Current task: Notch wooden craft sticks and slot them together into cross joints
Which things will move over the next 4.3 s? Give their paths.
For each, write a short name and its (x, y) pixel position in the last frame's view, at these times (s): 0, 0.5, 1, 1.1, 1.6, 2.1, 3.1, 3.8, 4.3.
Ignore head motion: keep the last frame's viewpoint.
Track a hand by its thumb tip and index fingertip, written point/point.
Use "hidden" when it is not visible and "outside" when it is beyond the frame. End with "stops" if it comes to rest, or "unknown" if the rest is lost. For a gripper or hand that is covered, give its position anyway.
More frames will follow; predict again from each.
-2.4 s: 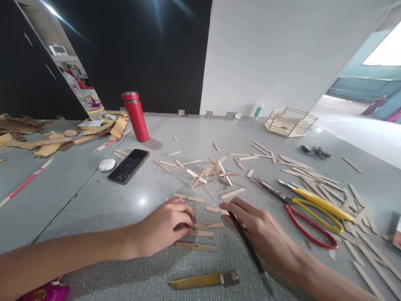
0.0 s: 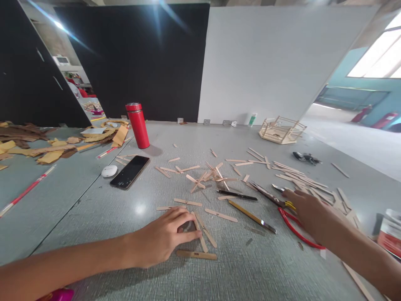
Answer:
large yellow utility knife: (285, 191) (299, 200) (248, 228) (227, 239) (224, 228) (251, 224) (240, 226) (240, 222) (241, 226)
marked wooden craft stick: (207, 233) (207, 233) (200, 229) (200, 229) (200, 229) (200, 229) (192, 227) stops
marked wooden craft stick: (201, 237) (200, 239) (190, 229) stops
left hand: (178, 234)/(203, 235) (181, 234)/(204, 239) (192, 226)/(203, 204) (203, 240)/(209, 214) (205, 230)/(200, 232) (189, 280)/(210, 250) (193, 273)/(211, 242) (190, 264)/(212, 242) (188, 261)/(209, 242)
right hand: (297, 205)/(290, 207) (302, 192)/(305, 196) unknown

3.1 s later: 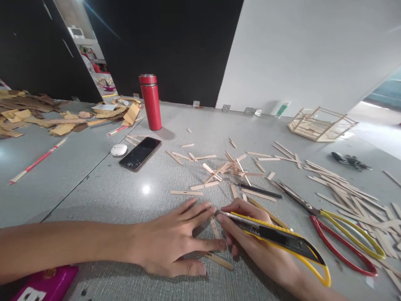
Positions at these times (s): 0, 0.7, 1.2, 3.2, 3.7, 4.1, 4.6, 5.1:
large yellow utility knife: (276, 237) (269, 230) (268, 235) (264, 246) (257, 250) (253, 254) (248, 257) (252, 249)
left hand: (207, 278)/(230, 245) (204, 265)/(231, 245) (200, 260)/(227, 245) (199, 262)/(226, 242) (201, 263)/(225, 243) (200, 263)/(226, 242) (202, 233)/(216, 230) (205, 170)/(209, 161)
right hand: (219, 216)/(224, 222) (216, 215)/(225, 226) (218, 216)/(226, 230) (223, 217)/(222, 228) unknown

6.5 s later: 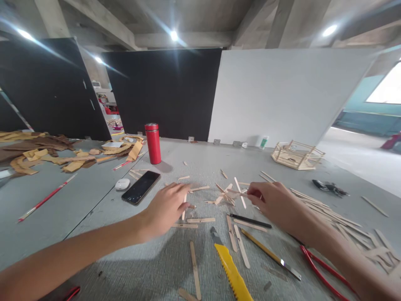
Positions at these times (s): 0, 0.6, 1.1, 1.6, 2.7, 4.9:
craft stick cross joint: (240, 193) (204, 220) (205, 225) (191, 205) hidden hidden
craft stick cross joint: (224, 195) (224, 195) (224, 195) (225, 194) (203, 214) (201, 227)
left hand: (191, 204)/(195, 189) (218, 227)/(214, 213) (216, 231)/(215, 207) (195, 205)/(196, 204) (213, 229)/(211, 202) (206, 243)/(200, 223)
right hand: (240, 195)/(245, 201) (213, 222)/(212, 235) (217, 223)/(214, 236) (230, 189)/(226, 185) (229, 215)/(216, 214) unknown

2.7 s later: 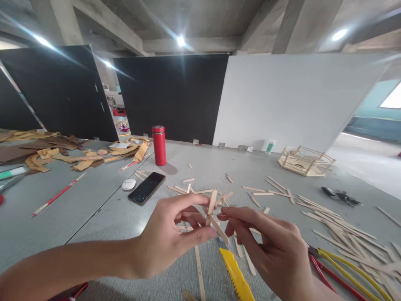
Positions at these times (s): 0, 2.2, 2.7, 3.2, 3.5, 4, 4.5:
craft stick cross joint: (211, 217) (211, 228) (221, 242) (225, 253) (230, 271) (231, 280) (235, 291)
left hand: (220, 232)/(218, 205) (214, 245)/(209, 225) (215, 242)/(224, 247) (216, 244)/(223, 252) (223, 262)/(227, 272) (226, 266)/(225, 282) (229, 285)/(235, 297)

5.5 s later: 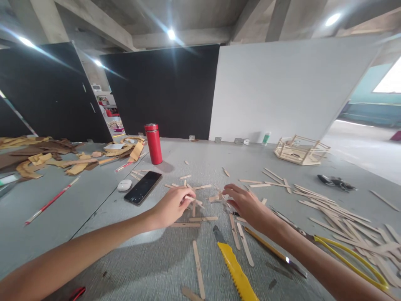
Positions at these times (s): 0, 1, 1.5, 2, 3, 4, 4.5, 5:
large yellow utility knife: (235, 269) (235, 269) (235, 269) (235, 269) (235, 269) (235, 269) (235, 271) (255, 262)
notched wooden craft stick: (204, 219) (204, 219) (204, 219) (204, 219) (204, 219) (204, 219) (203, 221) (207, 236)
craft stick cross joint: (221, 197) (204, 219) (206, 223) (211, 230) (214, 235) (188, 190) hidden hidden
left hand: (199, 202)/(197, 197) (219, 243)/(213, 208) (210, 236)/(204, 203) (217, 237)/(214, 224) (212, 239)/(203, 194) (190, 202)/(191, 195) (196, 218)/(199, 219) (201, 232)/(199, 229)
right hand: (222, 201)/(219, 195) (218, 216)/(216, 217) (241, 243)/(219, 235) (247, 227)/(230, 224) (243, 239)/(222, 232) (230, 184)/(227, 180) (231, 264)/(229, 247) unknown

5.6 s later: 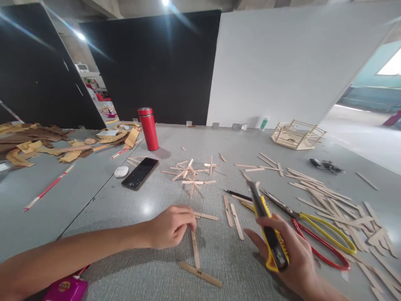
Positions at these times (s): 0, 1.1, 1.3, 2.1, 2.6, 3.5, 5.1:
large yellow utility knife: (268, 227) (256, 238) (249, 234) (246, 239) (244, 243) (244, 236) hidden
marked wooden craft stick: (195, 247) (213, 242) stops
left hand: (188, 223)/(195, 237) (205, 283)/(222, 256) (204, 281)/(223, 257) (204, 281)/(224, 250) (202, 282)/(223, 248) (202, 283)/(224, 247) (201, 279)/(222, 246)
right hand: (257, 231)/(257, 222) (218, 227)/(225, 241) (216, 227)/(222, 237) unknown

